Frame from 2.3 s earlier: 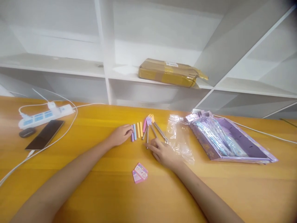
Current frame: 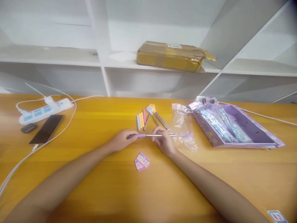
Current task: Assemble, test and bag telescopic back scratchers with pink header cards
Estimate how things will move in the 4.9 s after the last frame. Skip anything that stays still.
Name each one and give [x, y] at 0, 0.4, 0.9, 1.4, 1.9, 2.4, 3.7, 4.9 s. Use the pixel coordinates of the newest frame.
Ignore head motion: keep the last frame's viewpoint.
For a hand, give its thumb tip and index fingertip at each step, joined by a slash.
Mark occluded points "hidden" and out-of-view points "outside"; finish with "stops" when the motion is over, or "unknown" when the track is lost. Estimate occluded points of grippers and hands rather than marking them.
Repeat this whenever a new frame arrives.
purple handle grip: [137, 136] [138, 139] [138, 139] [133, 129] [125, 121] [127, 124] [125, 129] [126, 133]
telescopic metal rod with purple claw: [168, 136] [169, 137] [171, 139] [161, 128] [154, 121] [154, 126] [152, 131] [150, 138]
left hand: [138, 137]/[140, 138] [139, 139]/[140, 142] [139, 139]/[139, 143] [132, 130]/[131, 133] [121, 118]/[118, 125] [125, 120]/[120, 129] [122, 124]/[118, 133] [123, 127]/[118, 135]
right hand: [157, 131]/[154, 134] [156, 133]/[155, 137] [155, 133]/[152, 139] [173, 123]/[171, 127] [173, 121]/[171, 128] [168, 121]/[168, 126] [169, 126]/[165, 133] [158, 138]/[159, 140]

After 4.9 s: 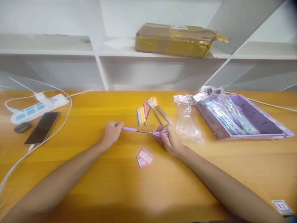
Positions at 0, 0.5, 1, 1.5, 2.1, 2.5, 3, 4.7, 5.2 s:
purple handle grip: [127, 129] [127, 129] [128, 128] [125, 125] [98, 99] [126, 120] [121, 118] [32, 89] [20, 85]
telescopic metal rod with purple claw: [152, 133] [151, 133] [152, 132] [149, 130] [141, 105] [161, 110] [145, 118] [171, 88] [175, 75]
left hand: [123, 122]/[118, 131] [123, 122]/[119, 131] [124, 122]/[120, 131] [118, 115]/[117, 129] [94, 80]/[98, 95] [129, 131]/[128, 120] [119, 118]/[110, 126] [30, 89]/[32, 95] [28, 87]/[25, 97]
right hand: [161, 134]/[162, 135] [159, 134]/[161, 135] [159, 132]/[159, 132] [150, 133]/[154, 131] [157, 109]/[160, 111] [185, 106]/[182, 108] [155, 112]/[157, 117] unknown

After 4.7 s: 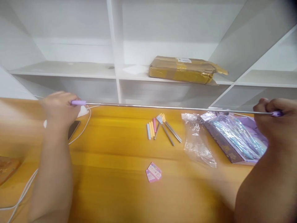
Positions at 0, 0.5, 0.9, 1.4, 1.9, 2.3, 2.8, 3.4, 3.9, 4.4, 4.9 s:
purple handle grip: [77, 103] [71, 100] [78, 103] [111, 111] [104, 112] [102, 102] [105, 101] [125, 111] [141, 122] [143, 124] [143, 125]
telescopic metal rod with purple claw: [181, 108] [185, 99] [180, 102] [161, 110] [162, 110] [172, 102] [173, 100] [169, 110] [161, 122] [163, 124] [162, 125]
left hand: [75, 103]/[75, 107] [75, 102]/[71, 108] [85, 101]/[78, 109] [113, 109]/[105, 116] [107, 114]/[94, 119] [105, 103]/[96, 110] [105, 102]/[105, 103] [122, 113]/[121, 112] [138, 124]/[137, 124] [140, 126]/[141, 126] [140, 127]/[141, 128]

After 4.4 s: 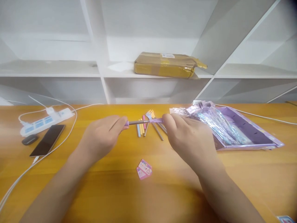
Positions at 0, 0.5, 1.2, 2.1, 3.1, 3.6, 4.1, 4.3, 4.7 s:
purple handle grip: [126, 124] [126, 125] [115, 123] [59, 107] [63, 108] [65, 108] [63, 109] [94, 113] [110, 118]
telescopic metal rod with purple claw: [146, 121] [145, 122] [137, 119] [159, 95] [167, 96] [152, 97] [148, 99] [141, 106] [138, 113]
left hand: [123, 126]/[124, 126] [123, 127]/[124, 128] [113, 125]/[110, 128] [57, 109]/[48, 115] [62, 108]/[52, 116] [62, 109]/[56, 115] [61, 111]/[57, 116] [90, 113]/[87, 119] [106, 117]/[104, 123]
right hand: [175, 120]/[169, 128] [169, 121]/[168, 130] [165, 120]/[153, 115] [239, 92]/[229, 87] unknown

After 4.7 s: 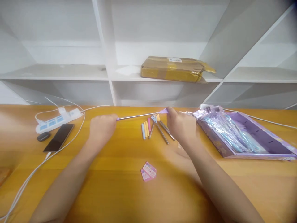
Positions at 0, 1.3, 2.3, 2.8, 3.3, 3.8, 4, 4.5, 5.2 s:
purple handle grip: [117, 119] [126, 129] [87, 109] [85, 108] [85, 108] [107, 114] [122, 123] [126, 127] [129, 129]
telescopic metal rod with purple claw: [144, 115] [139, 128] [156, 105] [159, 104] [155, 104] [153, 108] [142, 119] [139, 125] [138, 129]
left hand: [113, 118]/[111, 124] [125, 128]/[121, 133] [85, 109]/[84, 113] [83, 108]/[81, 114] [82, 109]/[81, 113] [106, 114]/[102, 119] [118, 123]/[117, 126] [122, 128]/[122, 131] [127, 129]/[124, 133]
right hand: [171, 115]/[168, 114] [148, 128]/[148, 129] [220, 106]/[216, 100] [228, 104]/[225, 102] [213, 102]/[220, 101] [192, 105]/[194, 104] [164, 118]/[163, 117] [147, 125]/[149, 124] [143, 130]/[144, 130]

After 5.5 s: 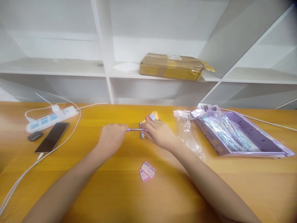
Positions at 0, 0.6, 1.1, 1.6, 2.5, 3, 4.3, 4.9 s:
purple handle grip: [127, 129] [125, 127] [105, 114] [78, 106] [71, 105] [68, 105] [108, 120] [120, 129]
telescopic metal rod with purple claw: [138, 129] [139, 127] [135, 114] [151, 101] [152, 102] [146, 101] [140, 114] [137, 128]
left hand: [125, 129]/[122, 133] [123, 126]/[120, 131] [102, 113]/[97, 119] [75, 106]/[73, 111] [68, 106]/[66, 111] [64, 106]/[64, 110] [106, 119]/[101, 126] [115, 127]/[112, 134]
right hand: [142, 130]/[142, 128] [149, 127]/[149, 128] [160, 115]/[159, 115] [214, 98]/[208, 98] [219, 103]/[220, 109] [214, 102]/[216, 106] [164, 113]/[170, 120] [148, 128]/[146, 124]

